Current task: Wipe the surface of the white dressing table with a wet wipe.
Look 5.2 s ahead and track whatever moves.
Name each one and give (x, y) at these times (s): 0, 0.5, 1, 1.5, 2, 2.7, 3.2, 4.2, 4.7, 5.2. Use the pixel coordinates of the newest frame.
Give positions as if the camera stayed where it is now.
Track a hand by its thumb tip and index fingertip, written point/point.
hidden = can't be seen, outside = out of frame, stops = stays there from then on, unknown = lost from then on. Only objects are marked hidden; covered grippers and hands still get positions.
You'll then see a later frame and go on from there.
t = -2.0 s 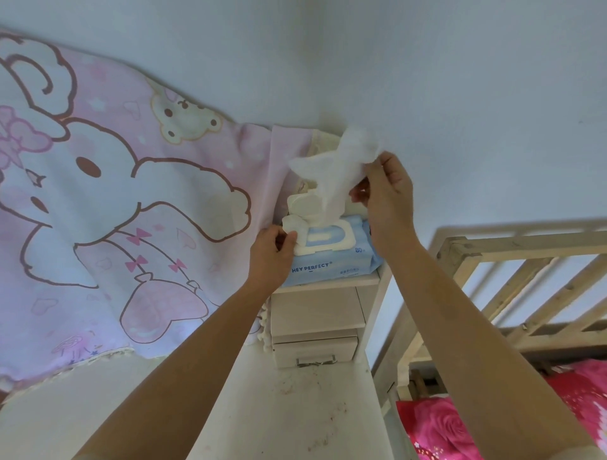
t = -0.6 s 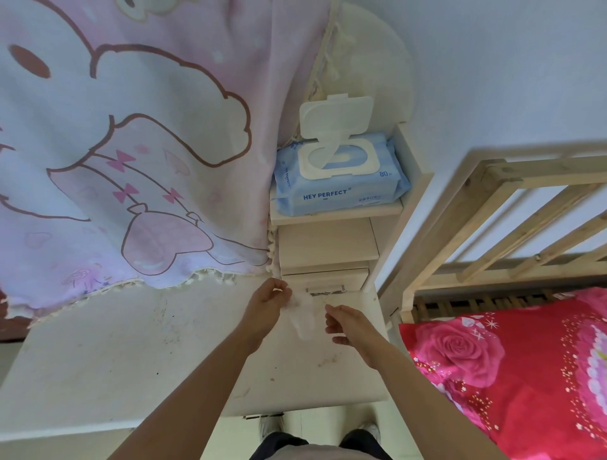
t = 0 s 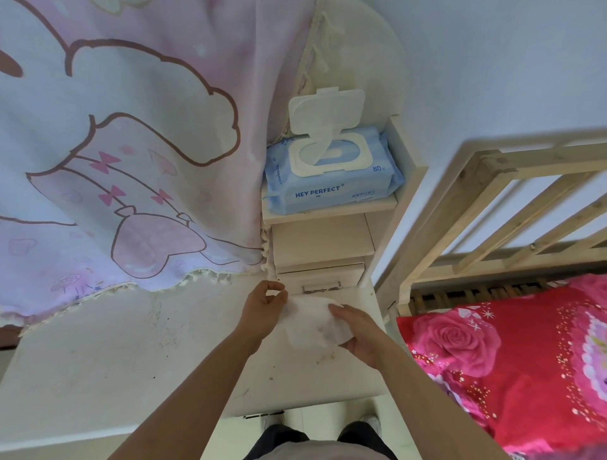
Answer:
white wet wipe: (311, 322) (393, 300) (326, 349) (359, 292) (343, 303) (336, 319) (324, 320) (273, 349) (291, 321) (262, 306)
left hand: (285, 291)/(286, 289) (289, 334)/(294, 326) (259, 356)/(268, 332) (244, 350)/(255, 329) (238, 351)/(252, 330) (224, 359)/(234, 334) (222, 361)/(227, 339) (196, 375)/(209, 355) (164, 362)/(177, 339) (161, 360)/(174, 340)
right hand: (329, 305)/(322, 310) (397, 319)/(394, 293) (328, 361)/(322, 347) (352, 305)/(354, 291) (348, 299)/(348, 292) (343, 326)/(346, 307) (332, 324)/(333, 308) (281, 366)/(284, 338) (295, 337)/(300, 310) (272, 309)/(271, 292)

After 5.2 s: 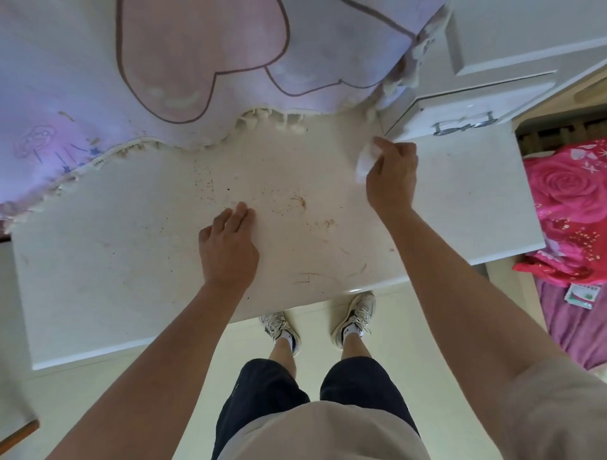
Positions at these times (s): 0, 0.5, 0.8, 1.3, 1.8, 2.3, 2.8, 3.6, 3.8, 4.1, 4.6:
white wet wipe: (367, 161) (308, 175) (328, 154) (402, 209) (372, 219) (282, 224) (255, 206) (246, 173) (322, 143) (193, 165) (178, 176)
left hand: (240, 245)/(246, 217) (237, 245)/(246, 218) (234, 246)/(245, 217) (240, 247)/(246, 214) (217, 257)/(214, 226) (198, 271)/(199, 245) (185, 270)/(187, 240) (146, 239)/(138, 211) (144, 237)/(137, 211) (142, 236)/(138, 210) (144, 241)/(138, 213)
right hand: (386, 163)/(378, 139) (326, 170)/(306, 154) (340, 168)/(331, 142) (409, 216)/(411, 191) (389, 219)/(383, 193) (295, 235)/(281, 213) (270, 221)/(254, 196) (259, 179)/(242, 160) (330, 155)/(326, 135) (214, 176)/(197, 166) (242, 145)/(237, 133)

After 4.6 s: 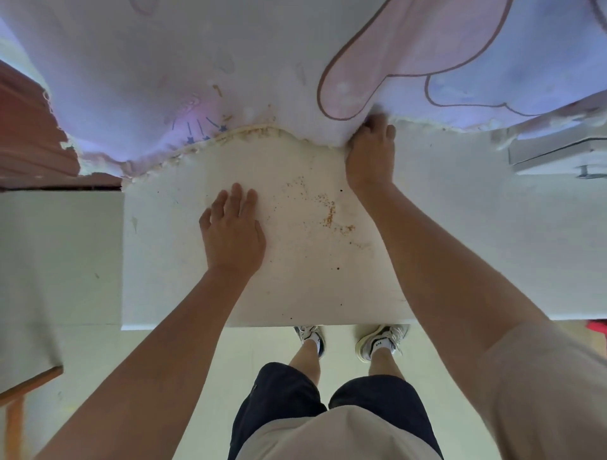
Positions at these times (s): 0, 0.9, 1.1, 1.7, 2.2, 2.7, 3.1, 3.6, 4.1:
white wet wipe: (297, 168) (268, 184) (342, 170) (303, 186) (302, 180) (406, 194) (283, 224) (333, 245) (411, 227)
left hand: (249, 225)/(247, 196) (210, 234)/(199, 211) (211, 235)/(199, 210) (211, 232)/(198, 204) (210, 234)/(197, 205) (210, 240)/(197, 207) (213, 257)/(205, 222) stops
right hand: (366, 148)/(360, 135) (274, 185)/(256, 172) (353, 159)/(340, 145) (319, 187)/(296, 171) (311, 189)/(302, 171) (413, 211)/(414, 180) (306, 235)/(280, 205) (342, 270)/(344, 233) (409, 241)/(417, 219)

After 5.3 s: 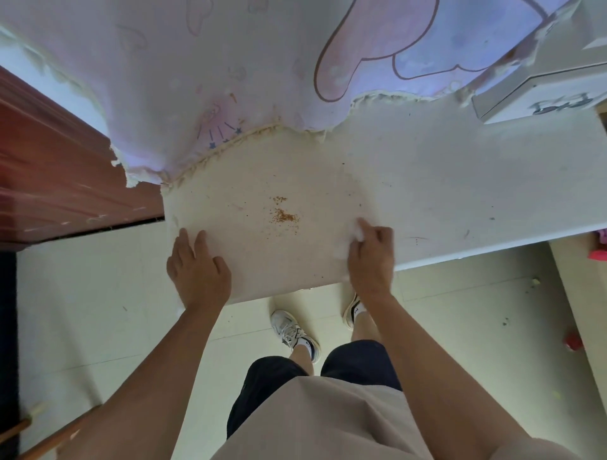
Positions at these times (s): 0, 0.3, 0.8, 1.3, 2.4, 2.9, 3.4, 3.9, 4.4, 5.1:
white wet wipe: (356, 234) (291, 249) (347, 196) (331, 175) (232, 177) (218, 177) (204, 176) (190, 176) (193, 236) (216, 209)
left hand: (209, 263)/(199, 237) (200, 270)/(200, 249) (201, 267)/(205, 253) (180, 249)/(183, 233) (162, 200)/(167, 182) (156, 166)/(161, 145) (153, 223)/(165, 208) (147, 244)/(155, 239) (146, 244)/(167, 238) (141, 255)/(174, 259)
right hand: (358, 243)/(359, 222) (295, 264)/(294, 240) (351, 211)/(350, 190) (341, 179)/(340, 159) (241, 177)/(225, 168) (240, 156)/(231, 147) (241, 141)/(232, 126) (206, 180)/(184, 167) (205, 230)/(186, 229) (224, 211)/(209, 202)

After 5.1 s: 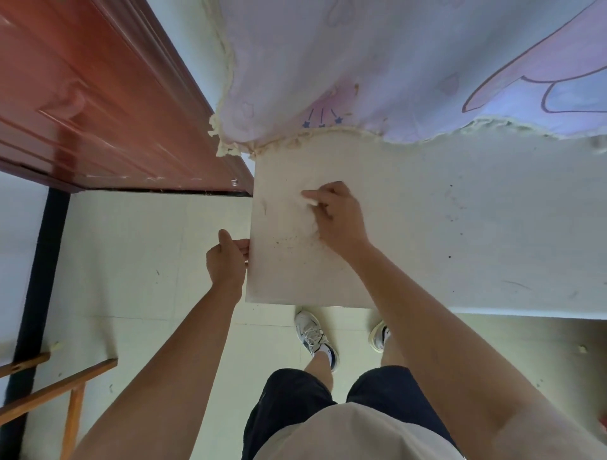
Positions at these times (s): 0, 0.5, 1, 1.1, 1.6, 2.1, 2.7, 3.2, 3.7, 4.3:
white wet wipe: (311, 205) (300, 232) (343, 193) (292, 223) (394, 192) (357, 216) (359, 229) (308, 266) (298, 253) (354, 190)
left hand: (224, 234)/(253, 245) (223, 237)/(254, 244) (216, 224)/(236, 227) (212, 224)/(232, 226) (234, 221)/(259, 231) (223, 241)/(251, 253) (226, 243)/(252, 254) (225, 245)/(253, 256) (216, 236)/(244, 247) (216, 245)/(243, 257)
right hand: (319, 209)/(306, 196) (315, 249)/(304, 223) (351, 206)/(344, 185) (306, 237)/(296, 214) (399, 203)/(394, 186) (365, 226)/(356, 205) (369, 237)/(359, 218) (319, 280)/(311, 256) (306, 265)/(301, 246) (361, 199)/(353, 183)

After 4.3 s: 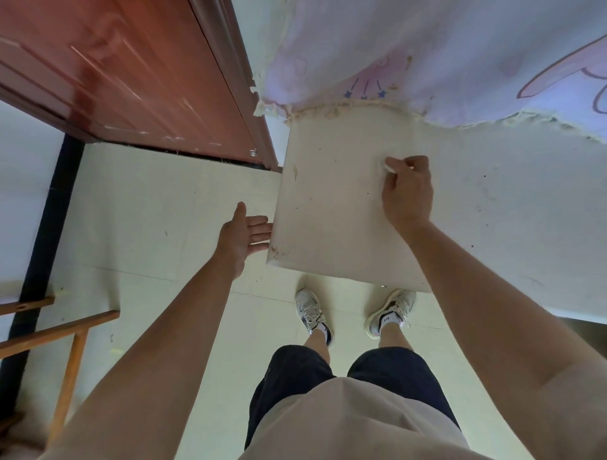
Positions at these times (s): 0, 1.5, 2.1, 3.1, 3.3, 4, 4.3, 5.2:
white wet wipe: (388, 168) (431, 210) (458, 255) (258, 255) (297, 250) (424, 256) (336, 192) (312, 275)
left hand: (244, 205)/(267, 221) (292, 201)/(285, 212) (285, 208)/(283, 220) (227, 193)/(243, 206) (224, 197)/(238, 207) (274, 223)/(278, 226) (270, 235)/(276, 235) (245, 258)/(250, 259)
right hand: (394, 178)/(388, 161) (437, 237)/(436, 205) (456, 274)/(467, 249) (270, 277)/(258, 257) (307, 258)/(301, 240) (423, 261)/(430, 249) (339, 205)/(336, 182) (322, 273)/(314, 255)

